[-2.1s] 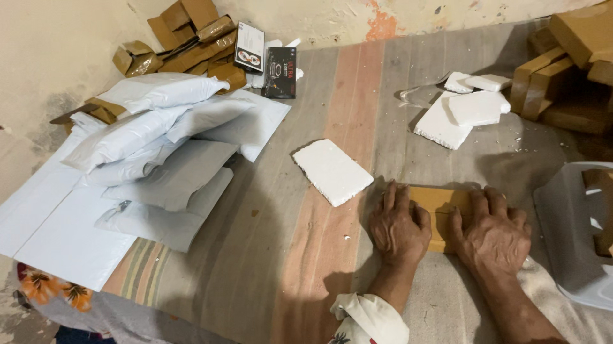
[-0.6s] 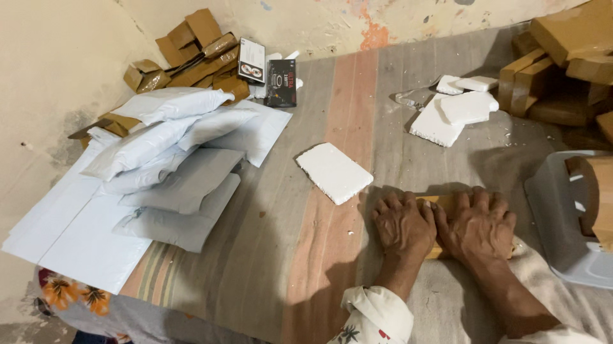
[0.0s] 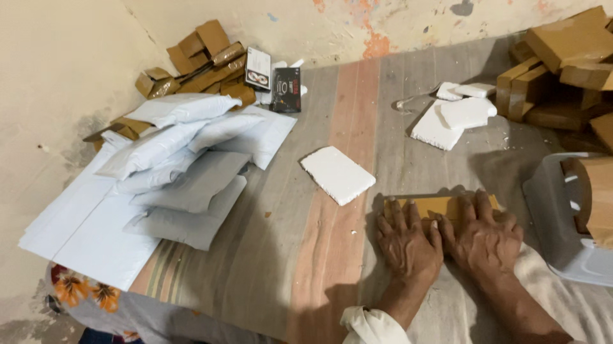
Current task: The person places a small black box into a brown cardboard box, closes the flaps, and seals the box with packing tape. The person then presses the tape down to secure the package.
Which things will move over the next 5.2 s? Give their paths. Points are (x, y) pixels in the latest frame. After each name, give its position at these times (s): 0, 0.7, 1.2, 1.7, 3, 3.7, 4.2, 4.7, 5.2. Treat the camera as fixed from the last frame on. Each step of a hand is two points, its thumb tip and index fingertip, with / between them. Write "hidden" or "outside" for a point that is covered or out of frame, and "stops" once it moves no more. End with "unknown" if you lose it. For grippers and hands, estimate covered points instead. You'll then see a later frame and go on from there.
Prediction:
left hand: (433, 222)/(408, 200) (426, 221)/(408, 200) (423, 217)/(410, 201) (422, 216)/(410, 200) (422, 218)/(409, 200) (421, 217)/(411, 201) (413, 213)/(404, 201) stops
right hand: (442, 224)/(465, 197) (454, 218)/(477, 198) (453, 218)/(473, 199) (451, 220)/(474, 197) (452, 220)/(474, 198) (452, 221)/(475, 199) (460, 218)/(481, 201) stops

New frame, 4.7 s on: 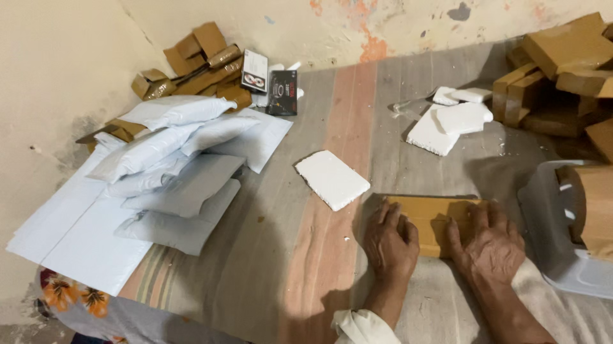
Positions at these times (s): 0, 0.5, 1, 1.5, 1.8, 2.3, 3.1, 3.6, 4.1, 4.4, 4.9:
right hand: (452, 227)/(477, 210) (455, 228)/(475, 209) (454, 227)/(475, 209) (448, 227)/(473, 211) (435, 229)/(474, 212) (437, 229)/(475, 210) (446, 227)/(474, 210) (444, 228)/(473, 210) (452, 226)/(474, 210) stops

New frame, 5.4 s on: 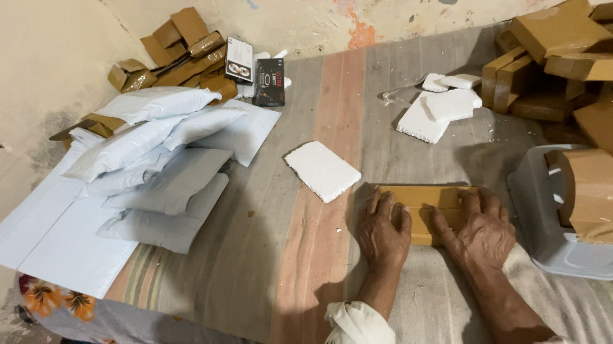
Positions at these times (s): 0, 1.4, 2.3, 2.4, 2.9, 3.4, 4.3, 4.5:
left hand: (403, 211)/(389, 195) (401, 211)/(388, 196) (413, 213)/(388, 197) (413, 212)/(388, 196) (399, 208)/(389, 195) (405, 212)/(387, 197) (408, 200)/(408, 185) (404, 196)/(400, 184)
right hand: (435, 215)/(466, 196) (443, 213)/(465, 195) (422, 221)/(464, 196) (423, 219)/(464, 196) (442, 208)/(465, 194) (445, 209)/(466, 195) (427, 206)/(430, 189) (416, 199)/(423, 186)

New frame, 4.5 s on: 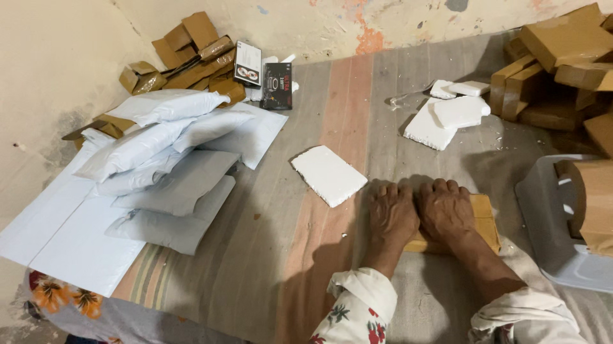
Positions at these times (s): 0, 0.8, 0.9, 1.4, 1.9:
flat brown taped cardboard box: (436, 224) (437, 225) (437, 227) (437, 225) (441, 210)
left hand: (410, 204)/(406, 191) (421, 211)/(415, 191) (422, 212)/(415, 190) (425, 257)/(409, 219) (393, 229)/(375, 205)
right hand: (422, 206)/(429, 194) (430, 212)/(448, 191) (430, 217)/(449, 189) (438, 264)/(443, 205) (444, 247)/(470, 199)

